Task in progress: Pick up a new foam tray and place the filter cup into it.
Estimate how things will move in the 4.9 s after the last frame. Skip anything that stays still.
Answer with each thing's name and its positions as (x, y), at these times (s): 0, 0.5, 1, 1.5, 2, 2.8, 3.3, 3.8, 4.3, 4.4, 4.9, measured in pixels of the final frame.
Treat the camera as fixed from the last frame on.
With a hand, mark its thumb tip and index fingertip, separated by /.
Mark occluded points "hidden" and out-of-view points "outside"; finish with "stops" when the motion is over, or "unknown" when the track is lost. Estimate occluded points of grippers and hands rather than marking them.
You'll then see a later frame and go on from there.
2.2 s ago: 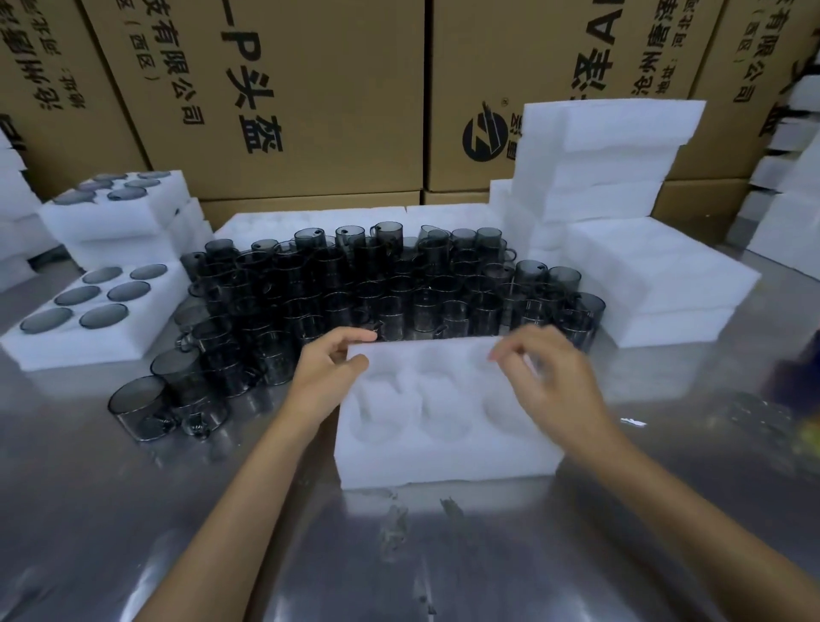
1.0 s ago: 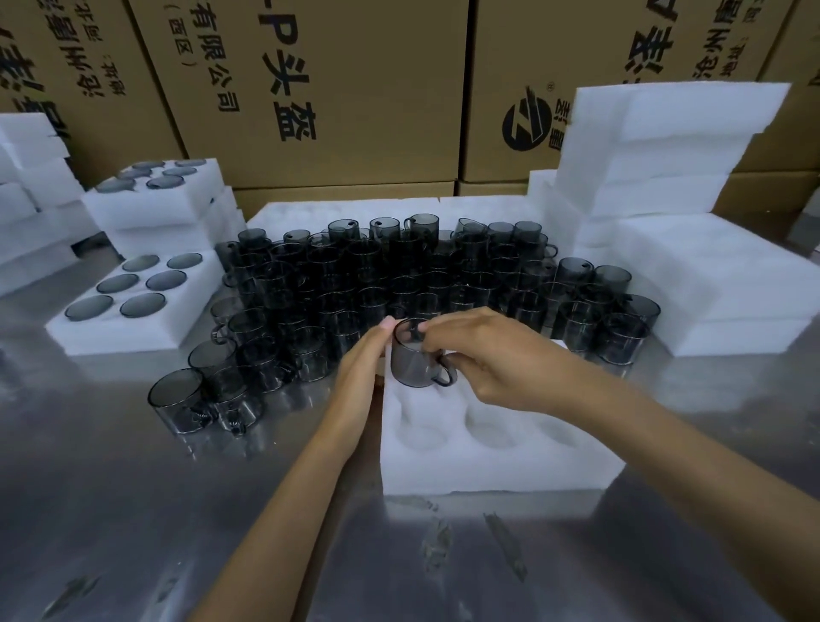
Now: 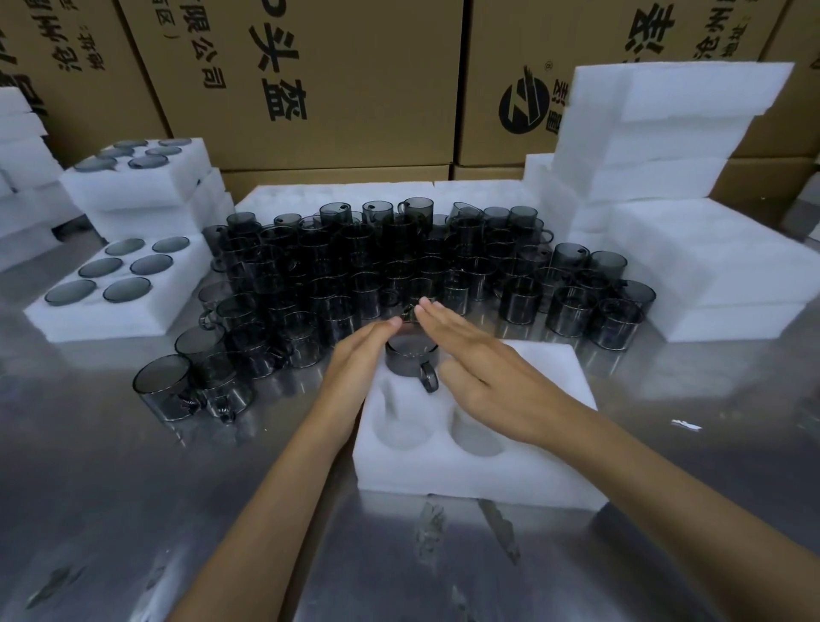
white foam tray: (474, 417) (476, 413) (484, 413) (540, 437) stops
smoky glass cup: (410, 351) (412, 358) (416, 360) (445, 373) stops
smoky glass cup: hidden hidden hidden (424, 303) (477, 298) (517, 367) (504, 361) (500, 363) (471, 372) stops
left hand: (403, 320)/(422, 324) (397, 323)/(413, 319) (390, 340)/(397, 311) (405, 303)/(417, 281) (456, 292)/(444, 296) (520, 358)/(498, 362) (464, 392)/(474, 333) (471, 405)/(472, 345) (449, 332)/(459, 332) (451, 334)/(453, 348) (421, 349)/(431, 351)
right hand: (443, 365)/(418, 309) (446, 378)/(418, 317) (429, 386)/(405, 334) (460, 337)/(429, 326) (489, 312)/(479, 284) (544, 283)/(494, 302) (513, 388)/(488, 331) (505, 401)/(479, 346) (539, 308)/(527, 284) (527, 306)/(518, 287) (541, 312)/(536, 307)

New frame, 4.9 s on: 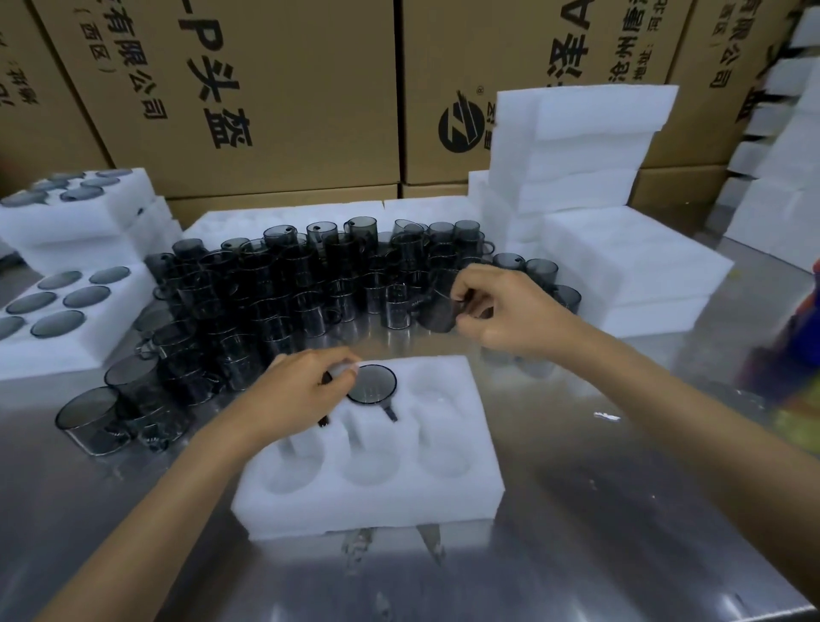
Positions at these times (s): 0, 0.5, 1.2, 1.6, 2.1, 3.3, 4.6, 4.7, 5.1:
white foam tray: (372, 442) (372, 442) (372, 442) (372, 442) (372, 442) (390, 394) stops
smoky glass cup: (442, 303) (439, 366) (439, 374) (434, 380) (438, 383) (436, 341) stops
smoky glass cup: hidden hidden hidden (544, 328) (544, 328) (547, 318) (445, 389) stops
left hand: (354, 363)/(367, 365) (417, 378)/(426, 363) (458, 388)/(445, 377) (428, 418)/(435, 343) (429, 426)/(437, 358) (426, 359)/(442, 336) (401, 355)/(420, 357) (380, 331)/(399, 329) (380, 339)/(398, 339)
right hand: (463, 320)/(458, 315) (474, 346)/(438, 353) (467, 352)/(430, 343) (468, 396)/(435, 339) (461, 423)/(433, 356) (542, 332)/(542, 332) (486, 338)/(477, 311) (506, 318)/(501, 294) (484, 334)/(508, 341)

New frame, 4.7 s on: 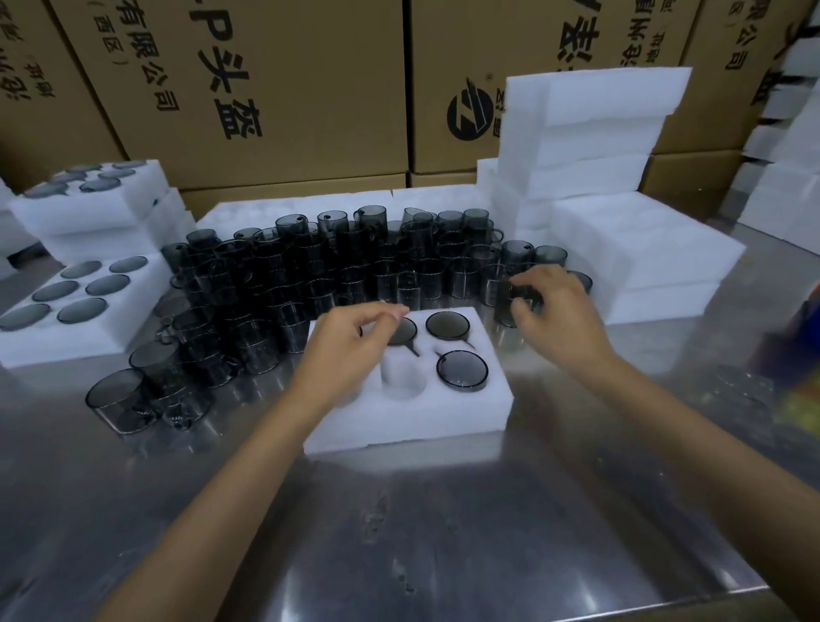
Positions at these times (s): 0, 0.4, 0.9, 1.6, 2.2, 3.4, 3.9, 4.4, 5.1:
smoky glass cup: (512, 304) (511, 318) (404, 363) (401, 369) (399, 374) stops
smoky glass cup: hidden hidden hidden (251, 344) (251, 344) (251, 344) (239, 349) (307, 354) (320, 374)
left hand: (392, 314)/(411, 312) (393, 323)/(410, 323) (374, 314)/(384, 299) (376, 363)/(387, 331) (380, 374)/(386, 343) (247, 367)/(239, 325) (249, 368)/(248, 355) (312, 378)/(312, 368) (342, 399)/(325, 328)
right hand: (516, 302)/(511, 279) (494, 320)/(518, 326) (415, 387)/(390, 313) (404, 394)/(393, 324) (393, 423)/(394, 331) (390, 429)/(392, 341) (393, 420)/(392, 341) (368, 362)/(362, 301) (342, 389)/(333, 350)

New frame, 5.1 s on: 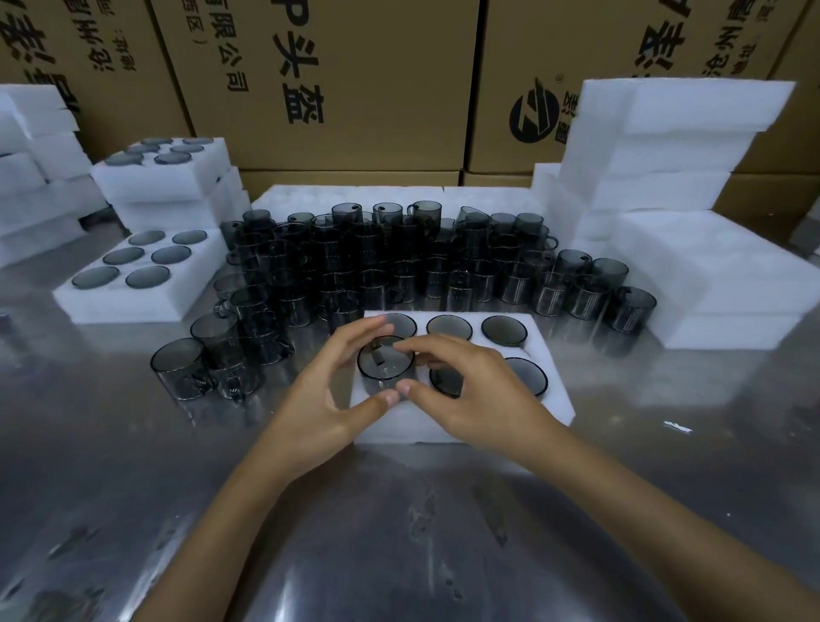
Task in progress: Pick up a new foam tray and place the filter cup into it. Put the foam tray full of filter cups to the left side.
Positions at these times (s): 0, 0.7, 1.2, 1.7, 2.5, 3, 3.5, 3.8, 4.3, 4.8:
white foam tray: (459, 375) (459, 375) (459, 375) (453, 375) (289, 185) (139, 228) (133, 246) stops
white foam tray: (717, 262) (717, 262) (717, 262) (717, 262) (717, 262) (717, 262) (717, 262) (717, 262) (717, 262) (713, 240)
smoky glass cup: (396, 327) (396, 327) (396, 327) (396, 327) (207, 214) (81, 234) (73, 247) stops
smoky glass cup: (448, 328) (448, 328) (448, 328) (448, 328) (244, 163) (106, 212) (105, 224) stops
smoky glass cup: (504, 330) (504, 330) (504, 330) (504, 330) (275, 118) (127, 196) (133, 206) stops
smoky glass cup: (524, 377) (524, 377) (524, 377) (524, 377) (316, 108) (176, 187) (182, 208) stops
smoky glass cup: (450, 378) (450, 378) (450, 378) (450, 378) (287, 162) (164, 203) (159, 226) stops
smoky glass cup: (386, 365) (393, 373) (389, 380) (391, 376) (252, 221) (145, 224) (130, 249) stops
left hand: (400, 392)/(389, 319) (377, 376)/(381, 334) (376, 384)/(387, 346) (377, 373)/(365, 332) (249, 233)/(261, 233) (137, 218)/(89, 283) (128, 254)/(96, 292) (313, 246)/(254, 227) (499, 366)/(493, 341) (498, 367)/(496, 337)
right hand: (400, 383)/(393, 342) (413, 412)/(401, 346) (408, 418)/(399, 358) (500, 349)/(523, 313) (551, 321)/(521, 312) (529, 338)/(498, 334) (523, 340)/(492, 340) (514, 346)/(485, 353) (610, 282)/(625, 250) (678, 280)/(700, 243)

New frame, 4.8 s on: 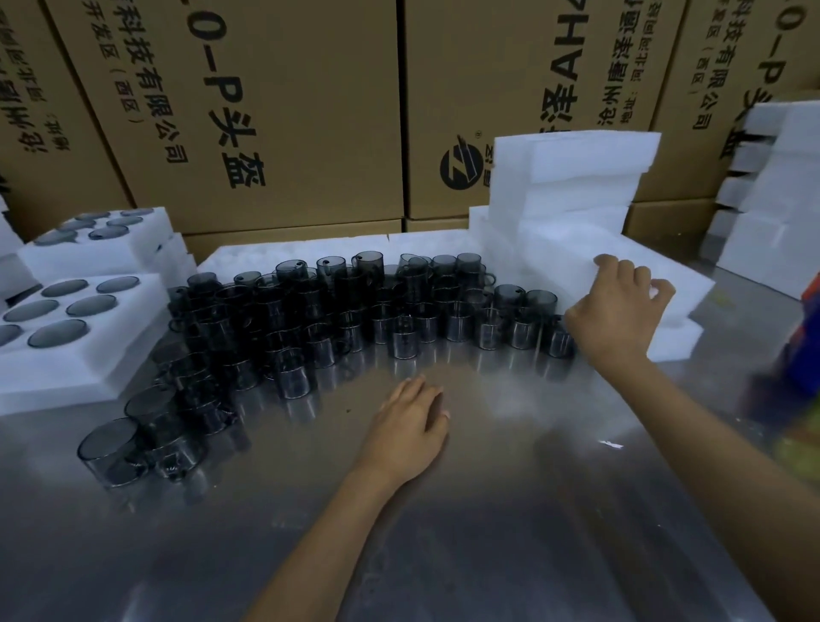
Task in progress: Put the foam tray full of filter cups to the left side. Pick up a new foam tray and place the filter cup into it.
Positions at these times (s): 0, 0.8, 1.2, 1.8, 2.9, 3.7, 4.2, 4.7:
white foam tray: (615, 269) (402, 423) (419, 426) (423, 435) (428, 445) (411, 414) (401, 408) (401, 408)
smoky glass cup: (404, 337) (404, 337) (405, 336) (374, 344) (350, 456) (339, 427) (345, 415) (345, 415)
smoky glass cup: (293, 373) (293, 373) (293, 373) (293, 373) (293, 373) (294, 368) (287, 348) (400, 400)
left hand: (443, 407)/(441, 378) (335, 355)/(333, 330) (345, 387)/(358, 355) (340, 399)/(355, 364) (368, 373)/(383, 361) (298, 372)/(310, 343) (297, 355)/(292, 351) (405, 422)/(398, 372)
right hand: (592, 308)/(604, 273) (490, 455)/(457, 449) (404, 341)/(401, 327) (370, 368)/(386, 366) (353, 489)/(345, 428) (329, 466)/(345, 388) (405, 347)/(387, 342) (434, 345)/(418, 339)

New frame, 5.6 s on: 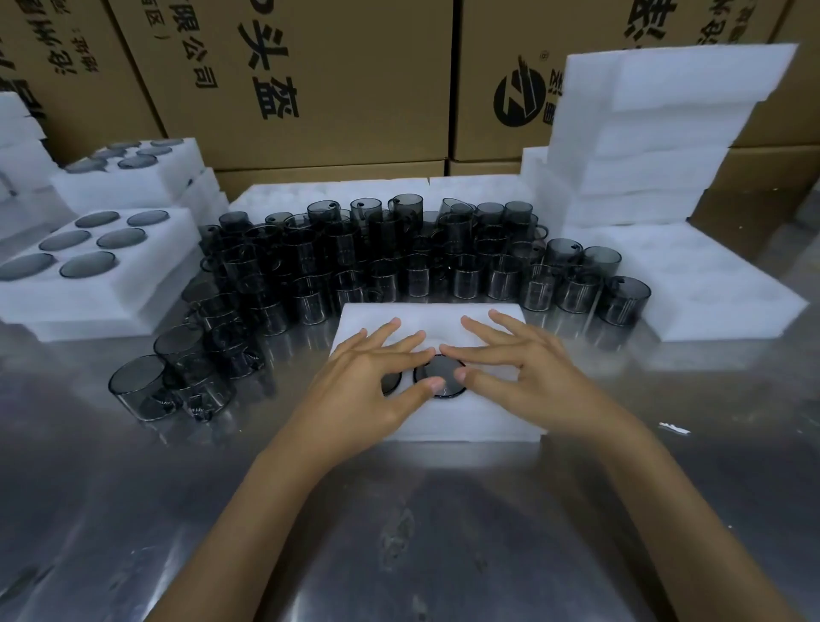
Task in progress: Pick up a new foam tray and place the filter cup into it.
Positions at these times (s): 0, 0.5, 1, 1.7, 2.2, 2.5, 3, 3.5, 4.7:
smoky glass cup: (311, 300) (316, 300) (315, 303) (476, 326) (519, 361) (517, 362) (508, 368) (506, 373) (497, 373)
smoky glass cup: hidden hidden hidden hidden (330, 280) (330, 280) (330, 280) (330, 280) (356, 264)
left hand: (442, 381)/(442, 348) (315, 321)/(313, 292) (319, 315)/(308, 310) (508, 342)/(480, 288) (528, 381)/(502, 338) (528, 381)/(511, 324) (516, 391)/(499, 346) (503, 373)/(490, 356) (317, 252)/(335, 239)
right hand: (455, 374)/(435, 348) (487, 321)/(467, 330) (488, 328)/(470, 333) (482, 363)/(483, 316) (522, 368)/(501, 363) (515, 334)/(495, 339) (506, 348)/(492, 346) (500, 340)/(501, 306) (542, 313)/(526, 314)

